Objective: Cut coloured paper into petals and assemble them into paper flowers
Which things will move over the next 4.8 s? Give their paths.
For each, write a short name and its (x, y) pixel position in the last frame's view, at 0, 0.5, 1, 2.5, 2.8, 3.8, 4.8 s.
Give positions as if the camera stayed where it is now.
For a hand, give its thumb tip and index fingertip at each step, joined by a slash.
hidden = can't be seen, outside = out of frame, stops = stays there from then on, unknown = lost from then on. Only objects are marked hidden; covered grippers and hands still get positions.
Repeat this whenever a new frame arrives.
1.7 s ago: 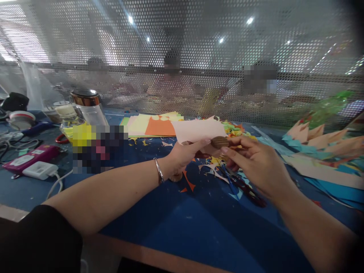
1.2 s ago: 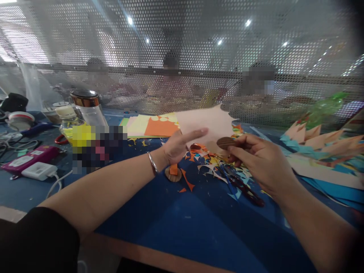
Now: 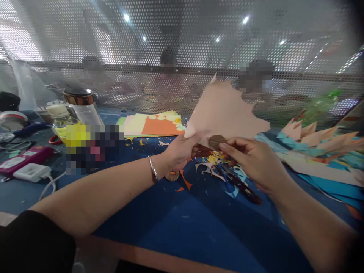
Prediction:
pale pink paper sheet: (223, 115) (213, 114) (194, 113) (207, 120) (206, 121) (201, 116) (222, 119)
small brown round template: (217, 142) (212, 146) hidden (204, 167) stops
large brown round template: (172, 174) (172, 174) (172, 174) (206, 142) (207, 142) (196, 138) (210, 143)
dark red-handled scissors: (245, 189) (245, 189) (245, 189) (245, 189) (245, 189) (245, 189) (217, 161)
left hand: (206, 133)/(210, 138) (205, 133)/(203, 136) (190, 128)/(188, 131) (200, 135)/(207, 140) (208, 141)/(209, 136) (199, 136)/(197, 137) (217, 141)/(212, 138)
right hand: (217, 144)/(221, 153) (210, 150)/(221, 162) (186, 171)/(195, 169) (207, 148)/(216, 139) (208, 149)/(215, 139) (225, 167)/(237, 172) (214, 154)/(216, 159)

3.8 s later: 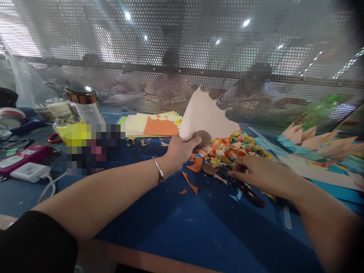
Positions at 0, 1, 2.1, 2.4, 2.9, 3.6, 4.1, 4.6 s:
pale pink paper sheet: (205, 118) (227, 121) (207, 114) (209, 115) (216, 118) (217, 117) (220, 116) (224, 117)
large brown round template: (201, 140) (218, 146) (204, 136) (208, 138) (211, 140) (213, 141) (213, 140) (210, 142)
dark red-handled scissors: (249, 193) (222, 163) (226, 152) (228, 153) (233, 156) (231, 151) stops
left hand: (203, 138)/(201, 138) (222, 143)/(216, 141) (207, 134)/(203, 135) (210, 136)/(206, 134) (215, 139)/(209, 138) (218, 140)/(211, 139) (216, 139)/(211, 136) (213, 141)/(209, 138)
right hand: (227, 169)/(240, 175) (218, 156)/(220, 161) (223, 137)/(223, 158) (222, 138)/(216, 158) (225, 136)/(227, 158) (223, 137)/(229, 158) (222, 138)/(227, 158) (220, 139)/(225, 158)

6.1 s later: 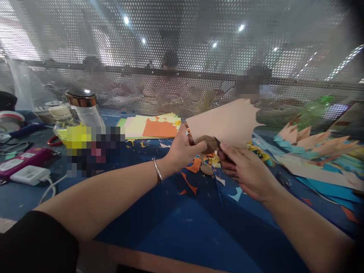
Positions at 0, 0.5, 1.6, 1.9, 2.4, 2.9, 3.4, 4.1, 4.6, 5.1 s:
pale pink paper sheet: (225, 124) (227, 126) (230, 131) (231, 133) (232, 135) (230, 138) (239, 136) (237, 135) (239, 131) (240, 130)
dark red-handled scissors: (224, 153) (223, 153) (223, 151) (223, 152) (223, 152) (227, 149) (232, 145) (223, 150) stops
left hand: (211, 146)/(199, 128) (210, 146)/(199, 128) (211, 148)/(200, 121) (212, 150)/(203, 124) (211, 152)/(205, 127) (208, 152)/(204, 126) (220, 149)/(214, 147) (217, 149)/(212, 148) (218, 148)/(214, 147) (221, 149)/(216, 147)
right hand: (217, 142)/(223, 160) (219, 143)/(225, 161) (219, 144)/(229, 163) (219, 145)/(229, 164) (219, 147)/(230, 164) (215, 151)/(219, 159) (219, 148)/(219, 152) (222, 144)/(222, 161) (223, 144)/(223, 161) (223, 145)/(226, 162)

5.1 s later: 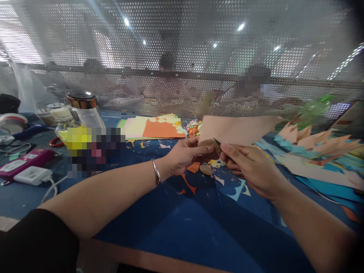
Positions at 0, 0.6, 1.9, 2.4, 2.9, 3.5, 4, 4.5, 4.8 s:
pale pink paper sheet: (238, 130) (238, 133) (236, 133) (233, 135) (229, 137) (225, 141) stops
left hand: (219, 149)/(214, 147) (218, 149)/(214, 147) (219, 150)/(214, 148) (217, 150)/(213, 149) (213, 151)/(211, 151) (214, 153)/(211, 153) (213, 154)/(211, 153) (214, 154)/(213, 156) (214, 155)/(212, 157)

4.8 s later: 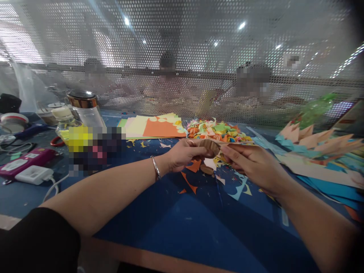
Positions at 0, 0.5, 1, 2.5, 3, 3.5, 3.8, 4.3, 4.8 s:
pale pink paper sheet: (225, 143) (225, 143) (226, 143) (225, 150) (223, 150) (221, 152) (220, 153) stops
right hand: (220, 147)/(230, 165) (221, 148)/(231, 165) (220, 148)/(230, 165) (225, 143)/(224, 158) (222, 146)/(227, 162) (224, 147)/(231, 163) (222, 147)/(228, 163) (220, 149)/(235, 167) (219, 149)/(234, 167)

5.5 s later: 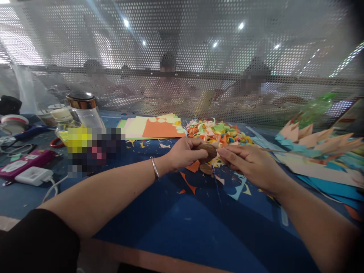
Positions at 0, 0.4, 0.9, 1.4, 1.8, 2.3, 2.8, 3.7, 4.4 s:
pale pink paper sheet: (217, 155) (218, 155) (219, 155) (221, 151) (222, 149) (200, 119) (192, 131) (192, 133) (191, 135)
large brown round template: (206, 152) (206, 153) (207, 152) (207, 187) stops
dark red-handled scissors: (223, 155) (223, 155) (225, 153) (228, 153) (229, 153) (227, 152) (216, 162) (215, 167) (214, 163)
left hand: (209, 157)/(211, 155) (209, 159)/(211, 158) (208, 155)/(212, 154) (217, 177)/(212, 179) (215, 173)/(222, 162) (183, 133)/(184, 128) (177, 136)/(170, 123) (183, 146)/(183, 130) (160, 136)/(148, 129)

